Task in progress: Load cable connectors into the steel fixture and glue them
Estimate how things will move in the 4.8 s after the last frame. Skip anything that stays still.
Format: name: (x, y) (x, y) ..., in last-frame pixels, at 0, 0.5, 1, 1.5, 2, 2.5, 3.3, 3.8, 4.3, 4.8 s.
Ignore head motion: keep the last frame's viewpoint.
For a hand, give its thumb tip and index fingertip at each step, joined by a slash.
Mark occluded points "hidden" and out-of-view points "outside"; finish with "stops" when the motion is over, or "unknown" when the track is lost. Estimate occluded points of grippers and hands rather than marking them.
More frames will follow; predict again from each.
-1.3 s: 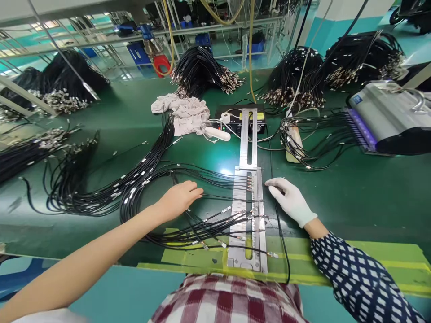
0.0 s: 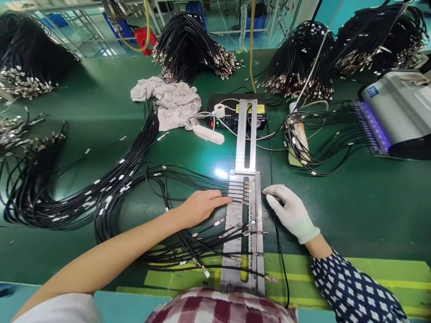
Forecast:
black cable with metal connector: (190, 237) (190, 237) (190, 237) (183, 239) (175, 241) (196, 226) (197, 207) (199, 206) (192, 206) (192, 206)
black cable with metal connector: hidden hidden hidden hidden hidden hidden (191, 238) (191, 238) (188, 238) (191, 222)
left hand: (210, 200)/(224, 200) (210, 202)/(226, 200) (214, 201)/(225, 201) (211, 206)/(224, 201) (178, 235)/(179, 239) (203, 225)/(210, 224) (213, 206)/(224, 206) (214, 206)/(226, 206) (202, 239)/(210, 230) (205, 220)/(208, 224)
right hand: (262, 195)/(257, 195) (262, 195)/(257, 195) (262, 196)/(257, 195) (262, 194)/(257, 194) (255, 209)/(248, 199) (252, 261)/(243, 255) (266, 203)/(258, 204) (264, 203)/(257, 205) stops

